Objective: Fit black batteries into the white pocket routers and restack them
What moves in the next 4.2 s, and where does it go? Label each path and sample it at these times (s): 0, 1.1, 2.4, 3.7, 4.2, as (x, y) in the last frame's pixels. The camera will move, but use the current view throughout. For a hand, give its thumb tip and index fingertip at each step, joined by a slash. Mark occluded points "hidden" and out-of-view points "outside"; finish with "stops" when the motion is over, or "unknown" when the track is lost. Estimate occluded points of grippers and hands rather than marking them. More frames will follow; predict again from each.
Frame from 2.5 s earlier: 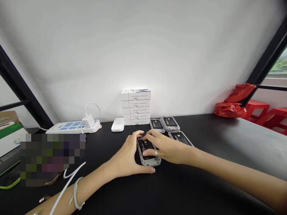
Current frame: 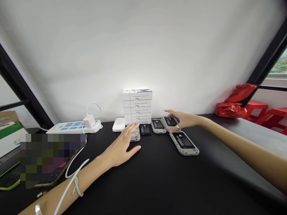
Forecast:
white pocket router: (171, 122) (146, 144) (134, 131) (132, 129) (132, 129)
white pocket router: (158, 125) hidden (158, 125) (154, 152) (139, 135)
black battery: (170, 121) (149, 140) (145, 128) (145, 128) hidden
black battery: (158, 124) hidden (157, 124) (156, 147) (150, 121)
left hand: (139, 145)/(139, 124) (152, 160)/(139, 128) (135, 138)/(134, 123) (157, 172)/(148, 139) (142, 150)/(133, 127)
right hand: (171, 131)/(166, 110) (149, 147)/(150, 131) (159, 136)/(153, 119) (158, 164)/(158, 137) (151, 120)/(156, 114)

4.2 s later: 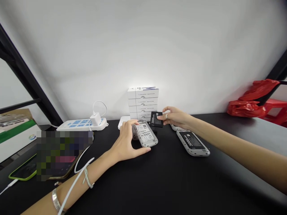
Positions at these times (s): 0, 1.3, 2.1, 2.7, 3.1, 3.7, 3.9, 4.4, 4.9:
white pocket router: (145, 134) (139, 127) (138, 132) stops
white pocket router: (178, 127) (175, 117) (164, 156) (143, 131) (141, 126) stops
white pocket router: (193, 143) (193, 143) (193, 143) (193, 143) (193, 143) (190, 143) (175, 148) (166, 157) (140, 122)
black battery: (157, 119) (151, 125) (151, 125) hidden hidden hidden hidden hidden hidden
black battery: hidden (175, 116) (161, 152) (158, 123) (152, 123) stops
black battery: (192, 140) (192, 140) (192, 140) (192, 140) (192, 140) (189, 141) (174, 146) (165, 152) (162, 109)
left hand: (148, 148)/(139, 125) (137, 132)/(135, 117) (169, 177)/(154, 130) (148, 145)/(140, 120) (142, 133)/(140, 121) (138, 131)/(137, 114) (160, 162)/(158, 131) (172, 174)/(158, 132) (147, 134)/(132, 111)
right hand: (156, 118)/(162, 113) (170, 126)/(171, 111) (154, 154)/(161, 141) (160, 121)/(164, 114) (151, 123)/(156, 118) (193, 159)/(178, 127) (178, 169)/(167, 135) (160, 158)/(162, 140) (162, 111)/(165, 106)

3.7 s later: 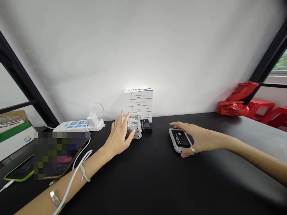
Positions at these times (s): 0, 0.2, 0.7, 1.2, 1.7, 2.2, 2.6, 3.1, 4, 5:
white pocket router: (181, 140) (167, 145) (159, 153) (136, 121) (134, 122) (134, 120) (134, 120) (132, 121) (155, 148) (156, 148)
black battery: (181, 139) (167, 143) (158, 149) (156, 109) (147, 123) (146, 123) (146, 123) (146, 123) (146, 123) (156, 137)
left hand: (134, 130)/(133, 114) (154, 158)/(152, 130) (165, 169)/(153, 130) (142, 133)/(129, 111) (136, 127)/(128, 113) (141, 149)/(131, 153) (141, 148)/(131, 153) (142, 148)/(132, 153) (154, 167)/(137, 159) (154, 162)/(137, 157)
right hand: (185, 155)/(172, 126) (170, 164)/(162, 134) (154, 155)/(157, 138) (156, 111)/(160, 107) (147, 122)/(153, 119) (166, 129)/(173, 131) (165, 127)/(172, 130) (134, 119)/(143, 121) (162, 145)/(173, 148) (157, 137)/(156, 128)

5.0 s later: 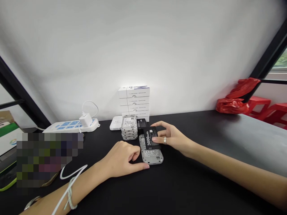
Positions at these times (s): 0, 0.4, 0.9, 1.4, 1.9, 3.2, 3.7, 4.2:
white pocket router: (129, 123) (129, 123) (129, 123) (129, 123) (129, 123) (150, 153) stops
white pocket router: (151, 150) (150, 149) (151, 151) (162, 135) (156, 123) stops
black battery: (142, 124) (142, 124) (142, 124) (142, 124) (142, 124) (142, 124) (144, 126) (149, 141)
black battery: (151, 138) (149, 145) (151, 148) (162, 133) (156, 122) hidden hidden (155, 122)
left hand: (148, 166)/(131, 161) (148, 167)/(131, 161) (149, 169)/(131, 161) (142, 155)/(130, 160) (141, 154)/(129, 160) (151, 173)/(132, 161) stops
right hand: (153, 138)/(152, 128) (151, 149)/(150, 135) (159, 176)/(148, 137) (167, 148)/(158, 128) (159, 130)/(155, 116) (147, 133)/(150, 130) (143, 135)/(143, 125) (153, 156)/(151, 137)

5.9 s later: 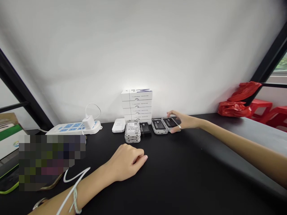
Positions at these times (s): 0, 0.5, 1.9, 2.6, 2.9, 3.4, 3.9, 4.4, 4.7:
white pocket router: (133, 128) (132, 128) (154, 151) (154, 152) (154, 152) (156, 151) (157, 152) (173, 147) (172, 146)
black battery: (145, 128) hidden (146, 128) (147, 129) (152, 137) (155, 148) (156, 149) (173, 146) (171, 144)
left hand: (147, 158)/(134, 164) (144, 156)/(133, 163) (151, 165)/(135, 163) stops

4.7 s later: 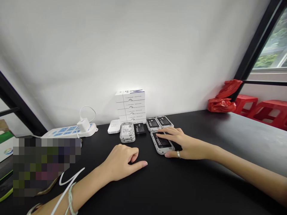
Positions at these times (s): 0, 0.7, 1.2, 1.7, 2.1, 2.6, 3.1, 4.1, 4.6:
white pocket router: (127, 131) (127, 131) (138, 137) (146, 150) (146, 150) (146, 151) (146, 150) (178, 136) (178, 138)
black battery: (140, 128) (140, 128) (140, 128) (140, 128) (141, 129) (141, 127) (145, 146) (177, 135) (177, 137)
left hand: (145, 163)/(130, 162) (138, 154)/(129, 162) (142, 160)/(129, 163) (145, 168)/(128, 163) (145, 167)/(129, 163) (145, 166)/(129, 163) (145, 164)/(128, 163) (138, 147)/(128, 162) (139, 150)/(127, 159)
right hand: (168, 157)/(156, 136) (129, 144)/(124, 124) (143, 150)/(136, 126) (150, 153)/(141, 133) (141, 136)/(138, 123) (144, 137)/(140, 123) (147, 152)/(141, 140) (185, 149)/(178, 132) (180, 154)/(171, 132)

